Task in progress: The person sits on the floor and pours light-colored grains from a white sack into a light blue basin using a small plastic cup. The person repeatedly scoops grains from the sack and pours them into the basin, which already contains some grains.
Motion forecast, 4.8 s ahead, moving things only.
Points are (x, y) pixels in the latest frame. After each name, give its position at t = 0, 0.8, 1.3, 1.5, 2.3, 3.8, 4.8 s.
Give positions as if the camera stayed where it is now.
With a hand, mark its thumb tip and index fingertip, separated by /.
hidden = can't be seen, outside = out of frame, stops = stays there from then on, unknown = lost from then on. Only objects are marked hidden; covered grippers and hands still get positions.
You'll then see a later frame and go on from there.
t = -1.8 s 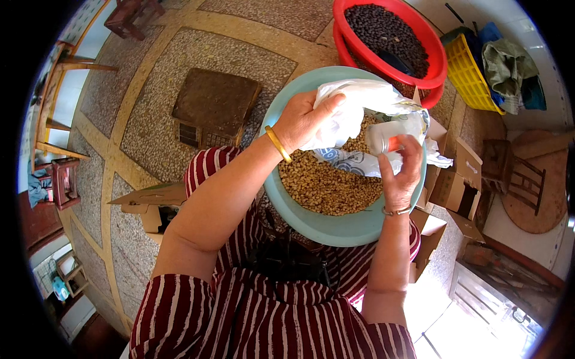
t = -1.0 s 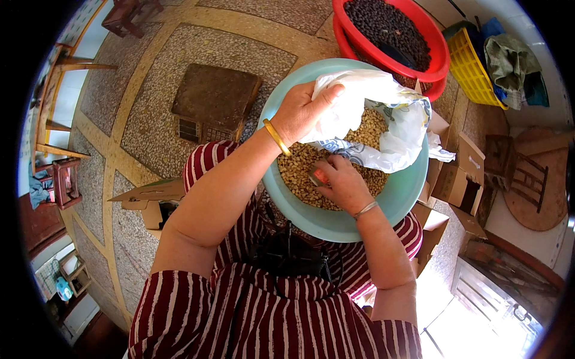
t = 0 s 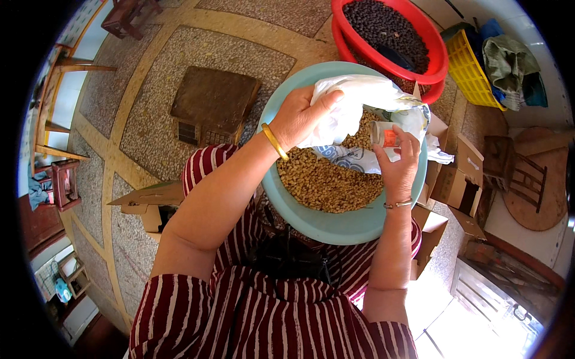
small clear plastic cup with orange label: (385, 135) (350, 151) (323, 170) (316, 184) (382, 136) (319, 167) (385, 132)
right hand: (378, 148)/(395, 128) (352, 169)/(364, 143) (327, 183)/(327, 166) (319, 195)/(318, 176) (383, 146)/(396, 131) (324, 182)/(323, 164) (377, 147)/(394, 128)

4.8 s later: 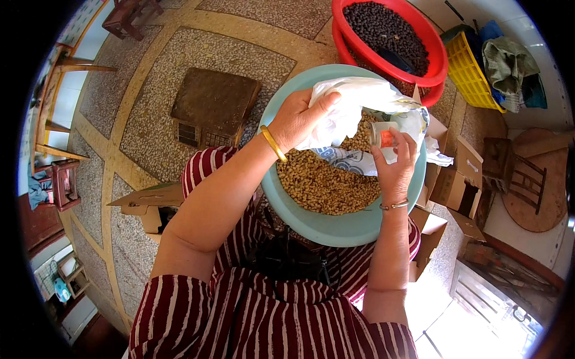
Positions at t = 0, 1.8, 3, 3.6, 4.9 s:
small clear plastic cup with orange label: (385, 135) (320, 190) (353, 152) (318, 178) (397, 132)
right hand: (376, 150)/(393, 131) (330, 196)/(325, 177) (357, 172)/(366, 149) (323, 188)/(320, 175) (387, 149)/(402, 130)

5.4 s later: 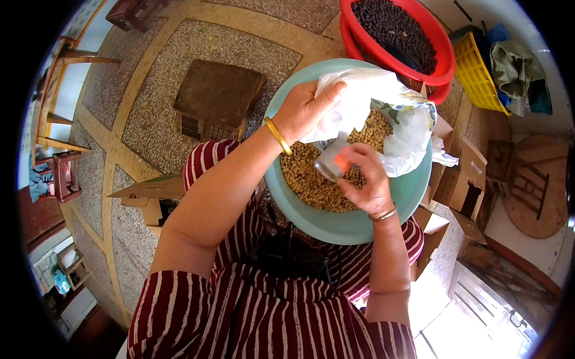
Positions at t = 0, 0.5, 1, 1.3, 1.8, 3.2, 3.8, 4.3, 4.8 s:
small clear plastic cup with orange label: (334, 160) (322, 167) (326, 181) (362, 156) (401, 131) (322, 181) (380, 136) (403, 128) (350, 165)
right hand: (344, 178)/(349, 152) (327, 182)/(325, 168) (335, 188)/(331, 169) (372, 164)/(374, 142) (391, 148)/(407, 131) (329, 194)/(323, 171) (382, 150)/(393, 130) (391, 147)/(408, 128) (342, 178)/(353, 156)

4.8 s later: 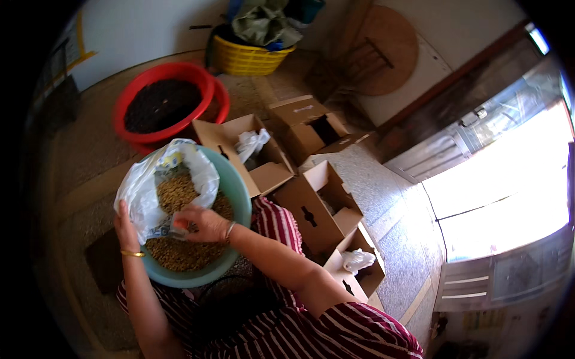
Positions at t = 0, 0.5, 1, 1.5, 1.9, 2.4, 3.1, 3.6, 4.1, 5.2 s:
small clear plastic cup with orange label: (182, 226) (199, 234) (198, 231) (198, 226) (199, 232) (200, 234) (202, 236) (204, 241) (189, 242) (169, 190)
white plastic sack: (168, 188) (161, 190) (166, 193) (162, 190) (163, 196) (164, 199) (163, 201) (165, 205) (160, 208) (159, 214)
left hand: (120, 202)/(128, 199) (118, 207)/(120, 200) (137, 226)/(108, 209) (132, 223)/(132, 220) (137, 228)/(136, 223) (136, 231)/(135, 225) (136, 233)/(136, 227) (140, 234)/(141, 228) stops
right hand: (188, 238)/(177, 220) (203, 247)/(195, 230) (200, 245)/(195, 231) (196, 238)/(196, 228) (201, 237)/(201, 227) (204, 243)/(199, 224) (203, 240)/(202, 228) (203, 245)/(201, 233) (195, 246)/(187, 239) (181, 198)/(167, 186)

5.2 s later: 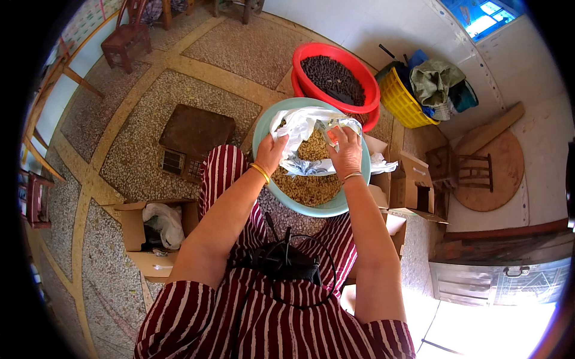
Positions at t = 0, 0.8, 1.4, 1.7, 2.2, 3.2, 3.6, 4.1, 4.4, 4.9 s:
small clear plastic cup with orange label: (332, 135) (312, 181) (305, 185) (321, 164) (331, 132) hidden hidden hidden (311, 183) (335, 137)
white plastic sack: (313, 140) (314, 140) (315, 140) (314, 140) (309, 140) (298, 134) (306, 138) (314, 140) stops
left hand: (287, 137)/(288, 135) (283, 135)/(285, 132) (281, 136)/(283, 133) (279, 134)/(282, 132) (277, 135)/(279, 132) (253, 126)/(254, 127) (258, 131)/(257, 130) (277, 133)/(279, 133) stops
right hand: (333, 147)/(335, 131) (311, 184)/(312, 177) (311, 187)/(310, 178) (331, 166)/(330, 159) (330, 146)/(334, 128) (288, 178)/(289, 174) (293, 183)/(292, 183) (298, 188)/(300, 179) (320, 184)/(319, 174) (334, 147)/(339, 133)

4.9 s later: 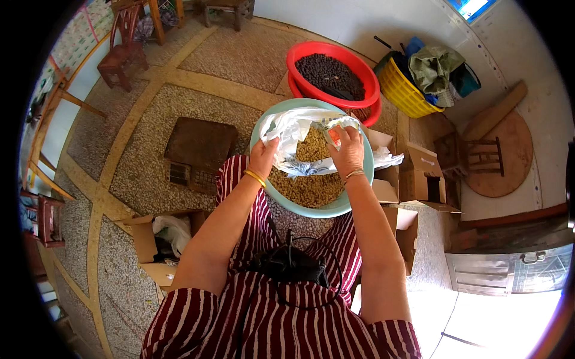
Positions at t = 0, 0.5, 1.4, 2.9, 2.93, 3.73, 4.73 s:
small clear plastic cup with orange label: (332, 135) (315, 174) (301, 189) (324, 185) (325, 184) (322, 185) (344, 130)
right hand: (333, 145)/(336, 131) (320, 176)/(323, 163) (306, 189)/(304, 181) (324, 186)/(326, 179) (325, 186)/(327, 180) (326, 185)/(328, 178) (341, 144)/(347, 128)

